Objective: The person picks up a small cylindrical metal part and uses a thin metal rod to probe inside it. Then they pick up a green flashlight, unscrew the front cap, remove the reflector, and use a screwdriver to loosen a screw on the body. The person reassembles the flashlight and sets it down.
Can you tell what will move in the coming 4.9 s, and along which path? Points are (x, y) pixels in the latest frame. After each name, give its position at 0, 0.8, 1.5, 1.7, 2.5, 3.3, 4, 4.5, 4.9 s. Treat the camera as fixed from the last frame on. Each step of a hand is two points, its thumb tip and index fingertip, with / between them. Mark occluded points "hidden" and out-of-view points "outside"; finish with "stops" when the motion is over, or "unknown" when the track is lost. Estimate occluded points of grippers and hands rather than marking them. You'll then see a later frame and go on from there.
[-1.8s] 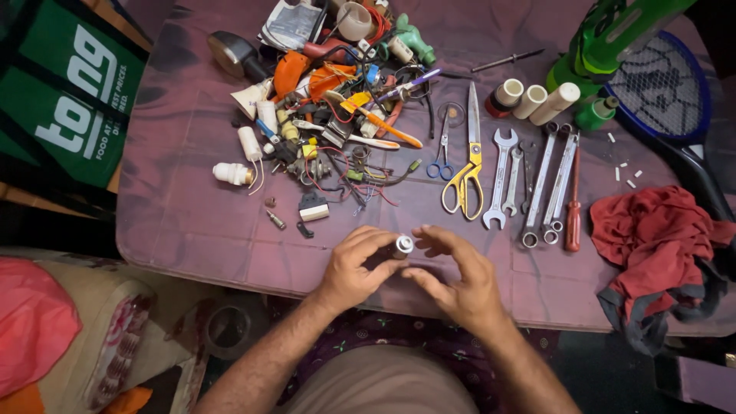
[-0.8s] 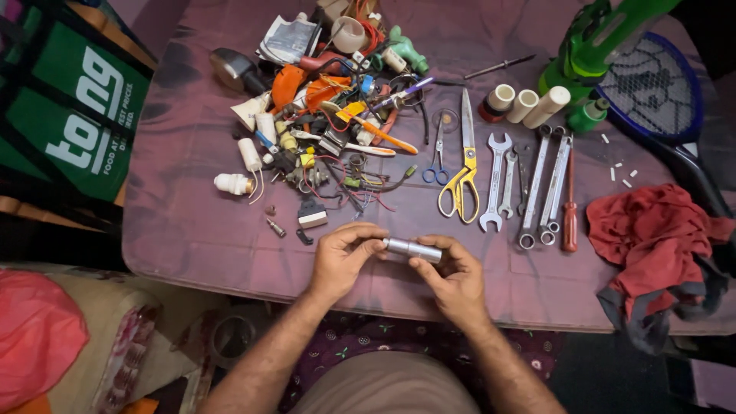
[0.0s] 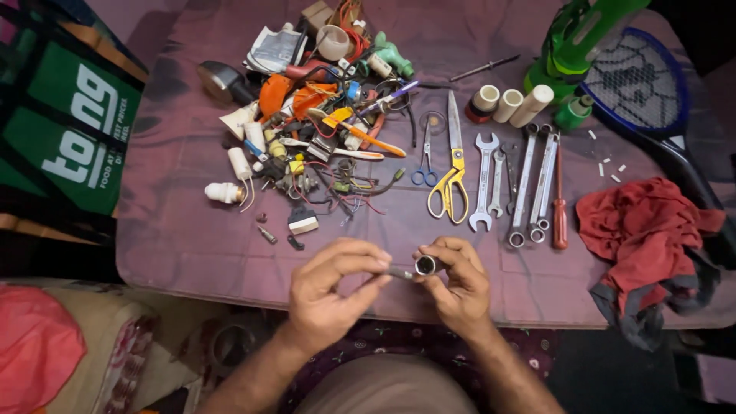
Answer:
silver cylindrical metal socket: (427, 266) (428, 267) (399, 236) (395, 234) (396, 235) (433, 263) (466, 300) stops
short thin metal rod bit: (398, 274) (426, 266) (421, 255) (420, 252) (421, 256) hidden hidden hidden hidden
left hand: (387, 278)/(379, 262) (423, 283)/(425, 251) (376, 224)/(380, 213) (373, 221)/(378, 212) (388, 230)/(382, 214) (436, 270)/(431, 244) (453, 301)/(461, 280) stops
right hand: (420, 271)/(424, 249) (420, 273)/(423, 254) (422, 262)/(430, 244) (420, 261)/(423, 245) (419, 261)/(426, 252) (530, 262)/(456, 219) (523, 252)/(449, 225) (513, 251)/(445, 227) (499, 245)/(439, 228)

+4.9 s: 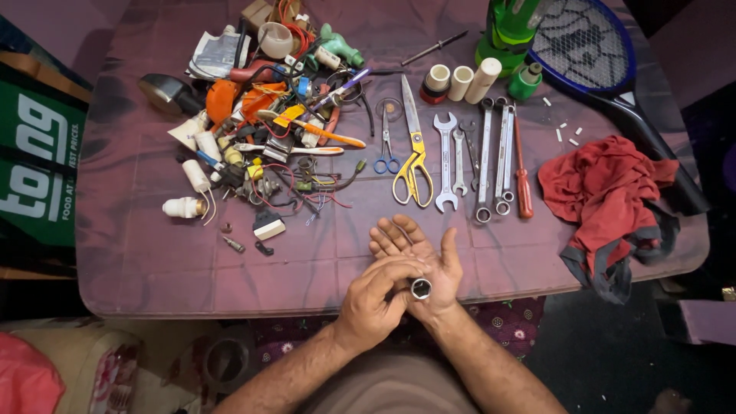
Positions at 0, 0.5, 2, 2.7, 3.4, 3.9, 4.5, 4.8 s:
silver cylindrical metal socket: (420, 289) (417, 295) (499, 180) (537, 139) (527, 134) stops
green flashlight: (511, 30) (511, 30) (511, 30) (511, 30) (511, 30) (511, 30) (511, 30) outside
left hand: (411, 291)/(416, 272) (405, 291)/(407, 275) (397, 252)/(396, 234) (397, 257)/(396, 240) (395, 253)/(395, 238) (399, 227)/(397, 197) (394, 219)/(392, 192) (393, 215)/(388, 191)
right hand: (456, 228)/(397, 219) (404, 267)/(410, 264) (505, 214)/(509, 191) (541, 160)/(551, 148) (563, 171)/(567, 156) (423, 405)/(394, 402) (412, 252)/(435, 214) outside

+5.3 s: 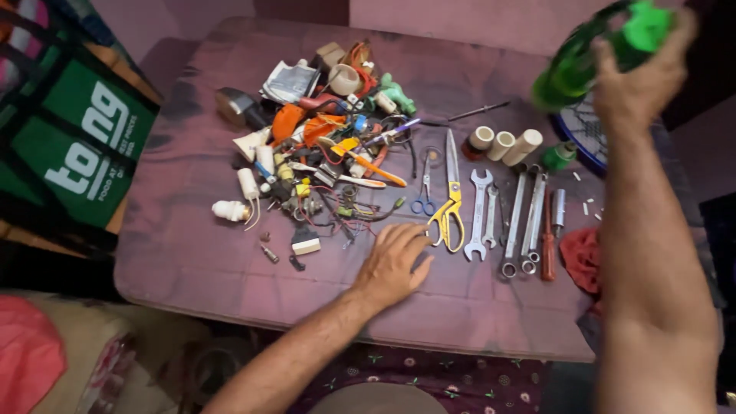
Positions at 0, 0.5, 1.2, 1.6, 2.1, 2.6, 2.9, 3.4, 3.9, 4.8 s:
green flashlight: (600, 55) (511, 244) (447, 280) (464, 278) (438, 247) (446, 278) (459, 275) (487, 245) (436, 259) (442, 296)
lime green flashlight front cap: (552, 92) (434, 234) (377, 274) (385, 281) (340, 249) (362, 270) (373, 263) (433, 276) (493, 288) (494, 311)
left hand: (429, 260)/(428, 240) (441, 280)/(402, 208) (410, 298)/(382, 232) (431, 300)/(387, 238) (379, 263)/(352, 224) (399, 308)/(364, 232) (415, 304)/(390, 239) (450, 306)/(420, 239) (434, 309)/(418, 290) (415, 318)/(433, 274)
right hand: (601, 51)/(672, 11) (580, 268)/(588, 242) (487, 312)/(509, 284) (451, 315)/(473, 299) (568, 240)/(583, 226) (489, 303)/(510, 236) (495, 298)/(522, 243) (545, 296)/(589, 234) (474, 316)/(505, 255) (506, 280)/(553, 225)

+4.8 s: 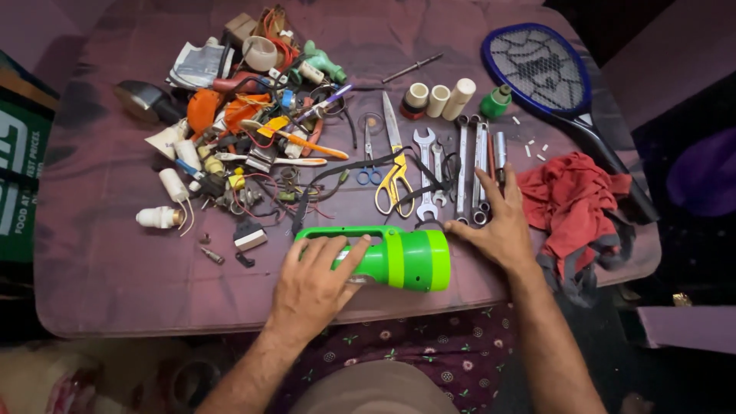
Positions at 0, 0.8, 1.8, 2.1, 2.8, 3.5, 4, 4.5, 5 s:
silver cylindrical metal socket: (499, 149) (500, 139) (499, 131) stops
green flashlight: (374, 258) (370, 245) (382, 255) (381, 256) (387, 242) (352, 238) (353, 218) stops
lime green flashlight front cap: (438, 260) (433, 246) (461, 253) (460, 255) (467, 246) (428, 259) (437, 239) (432, 241) (430, 247)
left hand: (358, 284)/(365, 237) (363, 279)/(365, 224) (337, 264)/(318, 231) (320, 250)/(318, 234) (323, 280)/(298, 196) (281, 241)/(280, 182) (288, 204)/(290, 152) (268, 199)/(285, 152) (271, 203)/(289, 152)
right hand: (445, 228)/(480, 166) (439, 209)/(469, 170) (470, 251)/(452, 218) (464, 261)/(451, 223) (484, 229)/(451, 214) (436, 240)/(415, 216) (438, 223)/(415, 204) (427, 275)/(446, 203) (420, 261)/(429, 213)

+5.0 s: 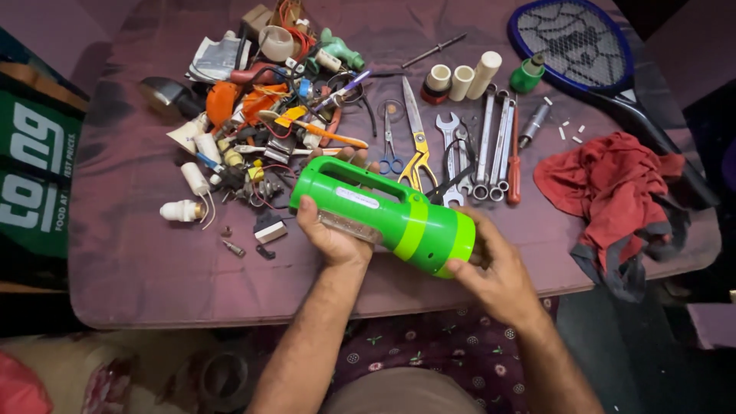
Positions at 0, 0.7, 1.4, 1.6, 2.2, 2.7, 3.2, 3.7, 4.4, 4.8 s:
green flashlight: (382, 217) (388, 189) stops
lime green flashlight front cap: (461, 245) (453, 224) (453, 226) (452, 229) (452, 225) (453, 226) (452, 226) (445, 232) (452, 229) (454, 230)
left hand: (301, 198)/(319, 149) (313, 155)/(352, 136) (316, 155)/(348, 130) (317, 156)/(357, 137) (314, 153)/(357, 135) (313, 154)/(332, 117) (312, 154)/(350, 140) (312, 153)/(355, 138) (313, 150)/(349, 134) (314, 150)/(356, 138)
right hand: (451, 259)/(460, 211) (441, 238)/(465, 183) (429, 255)/(470, 194) (435, 246)/(460, 197) (428, 259)/(472, 190) (430, 254)/(471, 188) (435, 241)/(455, 196) (419, 251)/(457, 192) (435, 241)/(451, 199) (435, 241)/(454, 199)

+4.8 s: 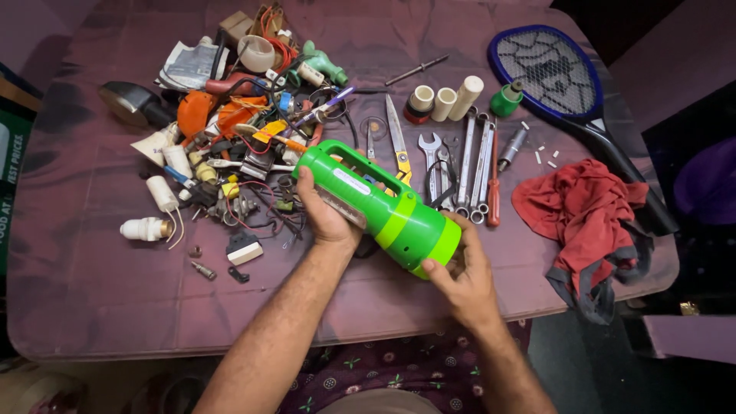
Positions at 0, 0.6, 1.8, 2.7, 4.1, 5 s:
lime green flashlight front cap: (442, 250) (445, 255) (446, 250) (482, 253) (527, 252) (527, 252)
silver flashlight reflector: hidden hidden (432, 248) (429, 247) (434, 246) (467, 245)
left hand: (298, 167)/(340, 153) (298, 168)/(331, 144) (288, 168)/(319, 139) (289, 167)/(322, 134) (292, 168)/(331, 143) (298, 165)/(333, 131)
right hand: (424, 262)/(441, 217) (414, 280)/(453, 220) (452, 277)/(457, 211) (516, 274)/(488, 236) (411, 291)/(461, 223) (475, 272)/(482, 222)

